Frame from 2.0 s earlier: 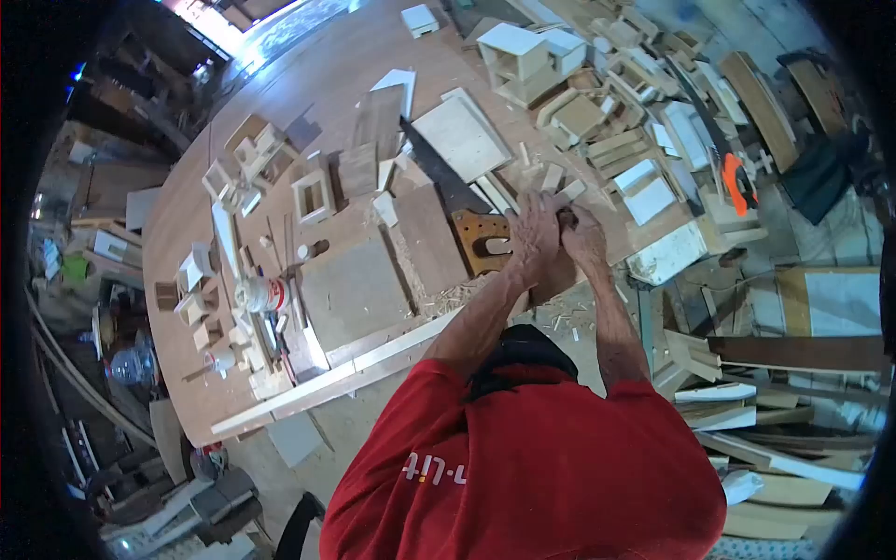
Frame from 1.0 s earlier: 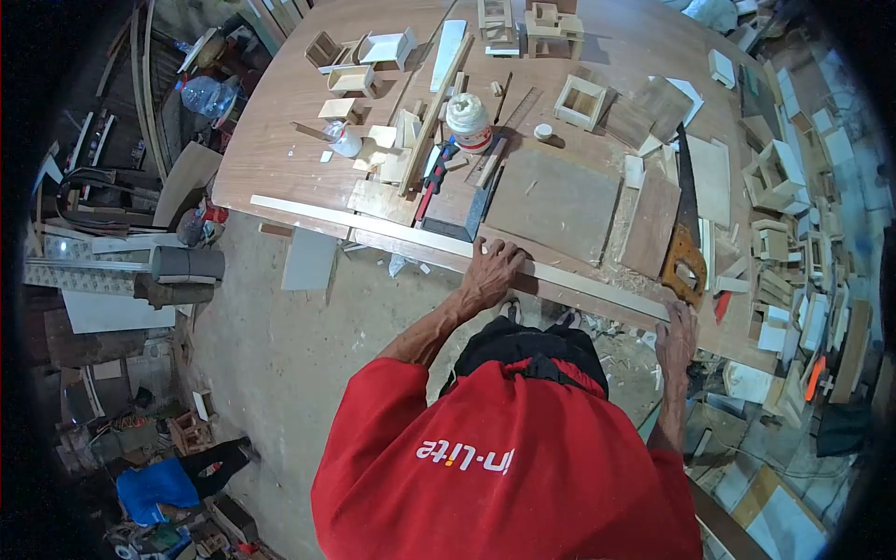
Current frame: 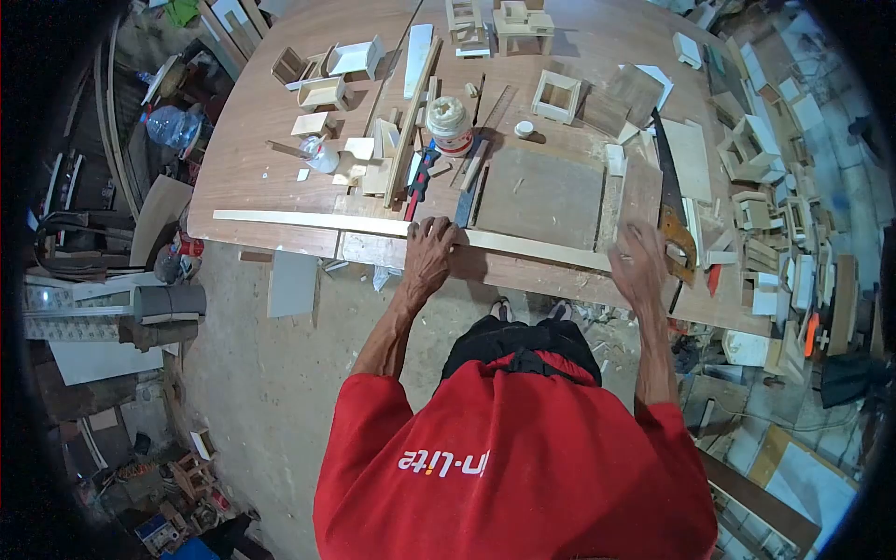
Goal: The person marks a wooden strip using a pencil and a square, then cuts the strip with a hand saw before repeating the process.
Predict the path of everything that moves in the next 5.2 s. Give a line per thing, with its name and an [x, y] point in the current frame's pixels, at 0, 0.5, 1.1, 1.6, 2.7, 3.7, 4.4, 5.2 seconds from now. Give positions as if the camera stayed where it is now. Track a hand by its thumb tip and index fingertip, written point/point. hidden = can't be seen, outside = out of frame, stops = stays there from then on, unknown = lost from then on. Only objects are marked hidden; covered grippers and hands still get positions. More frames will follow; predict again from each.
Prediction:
long pale wooden strip: [406, 230] [403, 233] [432, 236] [456, 238] [456, 242] [450, 238] stops
flat grey-brown square board: [540, 195] [531, 200] [530, 225] stops
dark pencil: [479, 196] [479, 196] [479, 196] [479, 196] [479, 196] [483, 183] [479, 180] [571, 236]
left hand: [447, 246]/[456, 227] [448, 252]/[453, 232] [444, 253]/[453, 229] [442, 253]/[452, 231] [528, 233]/[525, 213] [476, 198]/[476, 190] [474, 191]/[466, 191] [570, 249]/[564, 252]
right hand: [614, 248]/[624, 225] [525, 194]/[546, 145] [517, 224]/[539, 174] [652, 270]/[661, 262] [634, 276]/[634, 277] [638, 280]/[632, 279] [639, 279]/[631, 279] [570, 262]/[571, 257]

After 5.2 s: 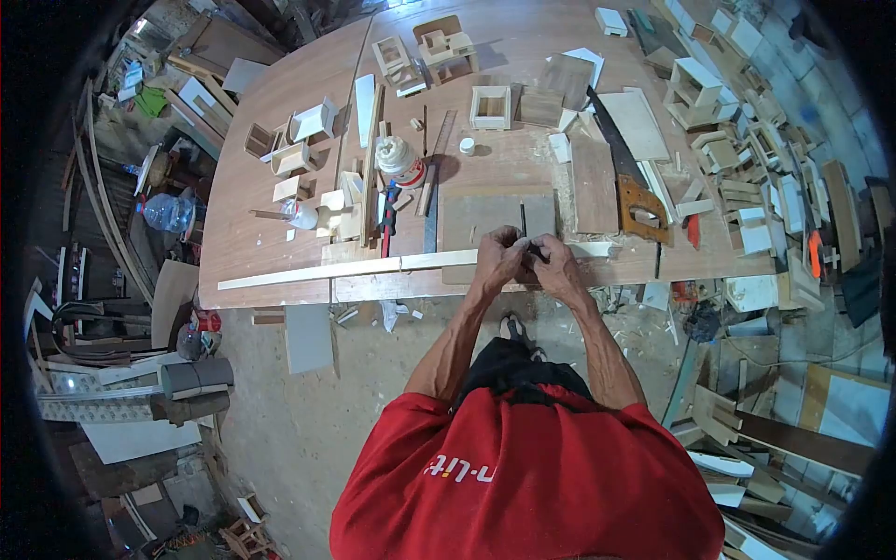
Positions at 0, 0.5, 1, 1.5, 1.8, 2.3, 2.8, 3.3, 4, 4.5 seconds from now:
dark pencil: [525, 228] [558, 244] [549, 245] [539, 239] [541, 237] [548, 235] [548, 234] [549, 234] [572, 260] [618, 301]
metal try square with dark handle: [431, 227] [431, 227] [431, 177] [431, 167] [428, 150] [433, 149] [447, 144] [456, 140] [654, 249] [667, 315]
left hand: [527, 241]/[524, 245] [433, 216]/[421, 212] [434, 210]/[422, 212] [441, 204]/[418, 192] [438, 194]/[421, 187] [433, 184]/[428, 184] [445, 176]/[418, 166] [438, 177]/[418, 173] [525, 180]/[515, 187] [577, 227]/[557, 222]
right hand: [530, 253]/[532, 248] [553, 262]/[554, 264] [551, 266]/[556, 263] [542, 258]/[546, 248] [543, 257]/[546, 250] [545, 252]/[546, 256] [547, 252]/[547, 254] [547, 251]/[546, 252] [556, 269]/[551, 276] [601, 304]/[591, 315]

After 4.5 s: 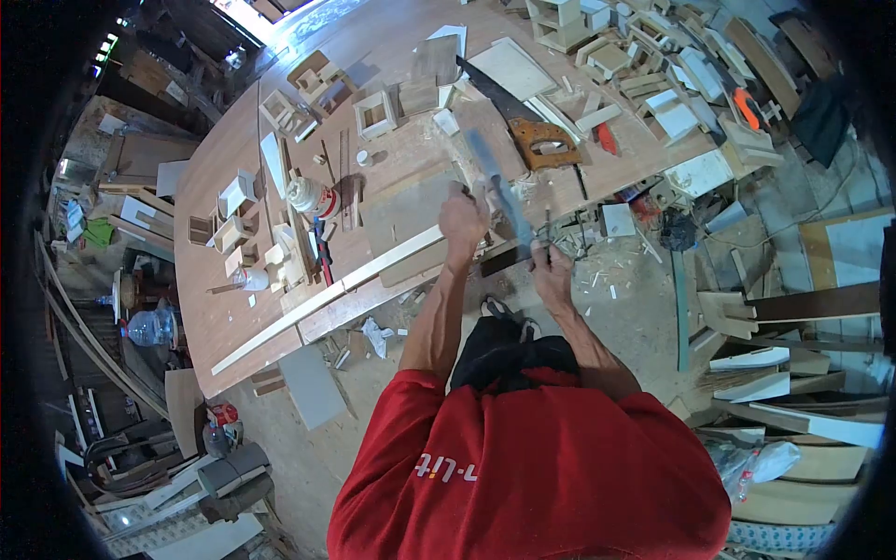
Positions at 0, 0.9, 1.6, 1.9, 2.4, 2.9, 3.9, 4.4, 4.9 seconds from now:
long pale wooden strip: [372, 267] [366, 270] [363, 272] [364, 274] [366, 274] [363, 275] [362, 276] [365, 275] [357, 282]
dark pencil: [547, 235] [513, 216] [502, 203] [502, 202] [509, 210] [502, 209] [500, 206] [517, 202] [507, 197]
metal try square with dark handle: [507, 204] [479, 196] [470, 183] stops
left hand: [478, 185]/[460, 189] [462, 223]/[459, 204] [483, 237]/[472, 207] [482, 235]/[481, 208] [482, 234]/[479, 205] [480, 232]/[480, 207] [480, 232]/[480, 207] [481, 232]/[479, 206] [476, 222]/[456, 196]
right hand: [530, 245]/[527, 260] [501, 228]/[497, 237] [490, 215]/[490, 218] [491, 214]/[489, 220] [517, 217]/[512, 202] [507, 213]/[504, 208] [506, 210]/[501, 202] [517, 207]/[519, 211] [497, 208]/[500, 219]

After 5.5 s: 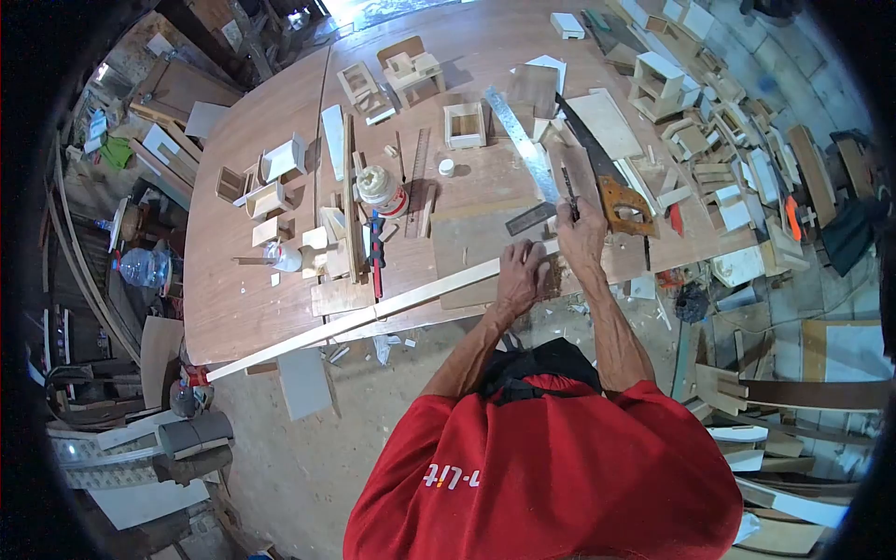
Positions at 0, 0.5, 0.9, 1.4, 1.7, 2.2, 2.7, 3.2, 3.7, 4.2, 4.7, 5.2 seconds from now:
long pale wooden strip: [403, 301] [391, 294] [386, 294] [385, 295] [390, 294] [411, 289] [412, 291] [420, 290] [423, 290] [421, 290] [414, 288] [410, 288]
dark pencil: [570, 193] [458, 207] [443, 216] [425, 214] hidden hidden hidden hidden hidden hidden hidden hidden
metal try square with dark handle: [536, 168] [437, 205] [423, 206] stops
rectangular sanding board with maroon face: [577, 179] [577, 179] [577, 179] [577, 179] [577, 179] [577, 179] [574, 182] [698, 224] [688, 235] stops
bunch of short wooden strips: [672, 192] [672, 192] [672, 192] [672, 192] [672, 192] [672, 192] [672, 192] [672, 192] [672, 192] [672, 192] [662, 179] [652, 179]
left hand: [539, 263]/[539, 246] [549, 287]/[544, 261] [548, 287]/[551, 260] [546, 283]/[547, 260] [552, 291]/[553, 270] [552, 278]/[554, 258] stops
right hand: [561, 201]/[567, 213] [455, 223]/[461, 228] [435, 233]/[442, 233] [418, 233]/[424, 225] [510, 233]/[505, 223] [625, 244]/[634, 218] [565, 219]/[602, 192] [723, 251]/[705, 236] [719, 262]/[698, 251] [688, 204]/[698, 212] [662, 203]/[673, 201] [653, 201]/[668, 199]

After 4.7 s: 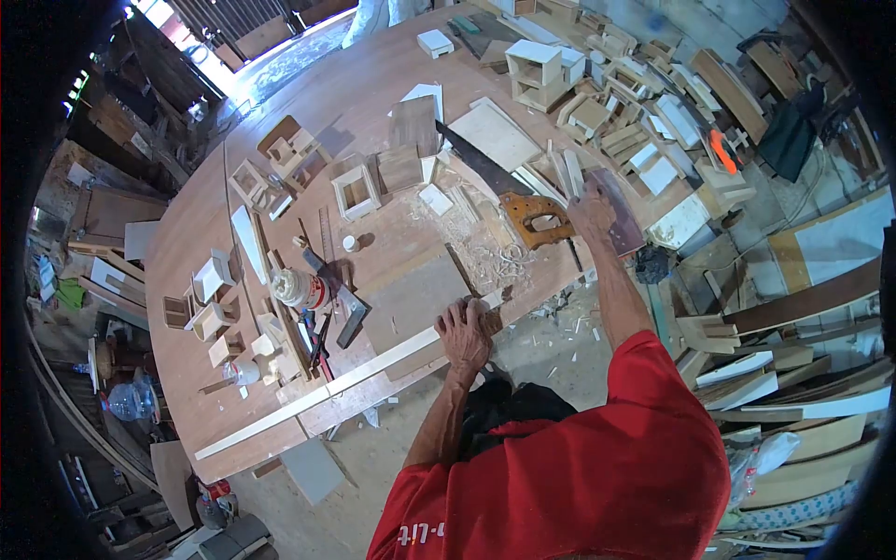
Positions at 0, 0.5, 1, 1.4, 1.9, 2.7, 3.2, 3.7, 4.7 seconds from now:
hand saw with wooden handle: [510, 190] [510, 190] [510, 190] [510, 190] [507, 191] [541, 230] [554, 352] [549, 364] [556, 380]
bunch of short wooden strips: [567, 172] [557, 175] [480, 200] [382, 251] stops
left hand: [481, 318]/[474, 301] [482, 316]/[474, 298] [480, 318]/[474, 298] [480, 320]/[470, 298] [481, 316]/[471, 297] [482, 314]/[474, 294] [481, 311]/[475, 293] [485, 291]/[472, 285] [484, 295]/[471, 287]
right hand: [574, 198]/[586, 190] [565, 198]/[581, 189] [501, 221]/[505, 208] [408, 245]/[399, 232] [550, 240]/[544, 219] [552, 282]/[561, 267] [583, 419]/[588, 398] [576, 428]/[582, 405] [582, 443]/[589, 420]

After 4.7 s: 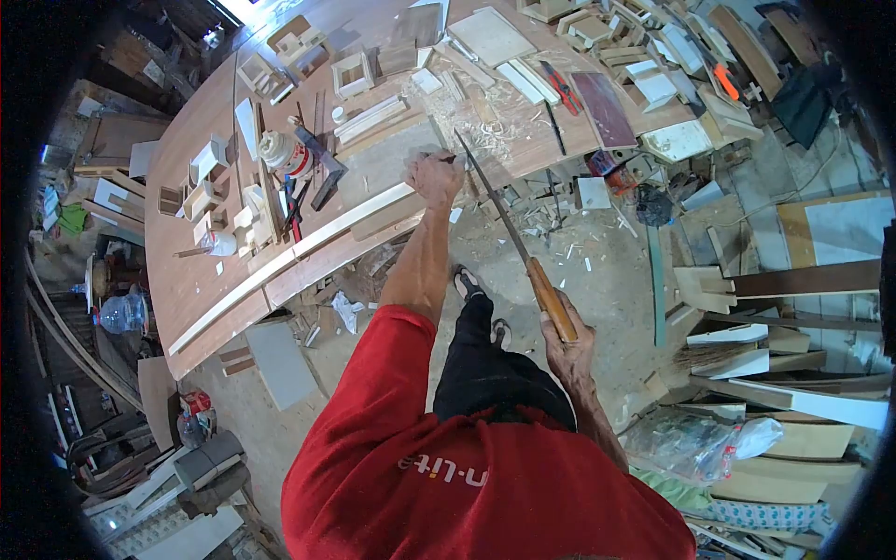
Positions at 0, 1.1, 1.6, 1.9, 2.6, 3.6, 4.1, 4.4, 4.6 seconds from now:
hand saw with wooden handle: [525, 252] [506, 227] [518, 250] [508, 232] [521, 261] [497, 211] [495, 200] [509, 223] [502, 211]
right hand: [546, 321]/[557, 296] [529, 297]/[536, 265] [543, 321]/[550, 292] [538, 306]/[547, 272] [548, 329]/[555, 296] [533, 284]/[535, 253] [524, 272]/[528, 240] [537, 293]/[544, 260] [531, 282]/[537, 249]

